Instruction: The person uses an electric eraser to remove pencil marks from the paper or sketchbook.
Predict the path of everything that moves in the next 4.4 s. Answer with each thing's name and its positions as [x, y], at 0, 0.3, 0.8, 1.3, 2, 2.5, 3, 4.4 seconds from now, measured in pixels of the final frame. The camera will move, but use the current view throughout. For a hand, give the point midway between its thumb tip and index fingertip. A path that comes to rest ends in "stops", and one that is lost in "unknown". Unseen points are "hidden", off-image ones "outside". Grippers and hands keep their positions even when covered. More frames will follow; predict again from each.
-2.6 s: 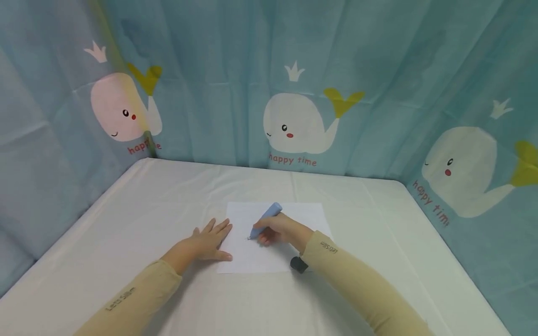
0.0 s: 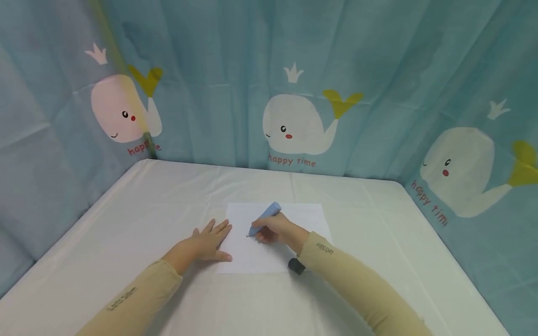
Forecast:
light blue electric eraser: [265, 218] [264, 219] [263, 219] [261, 222] [261, 221] [265, 217] [269, 221] [358, 233]
right hand: [247, 229] [247, 229] [248, 227] [246, 229] [246, 229] [248, 230] [254, 227] [359, 234]

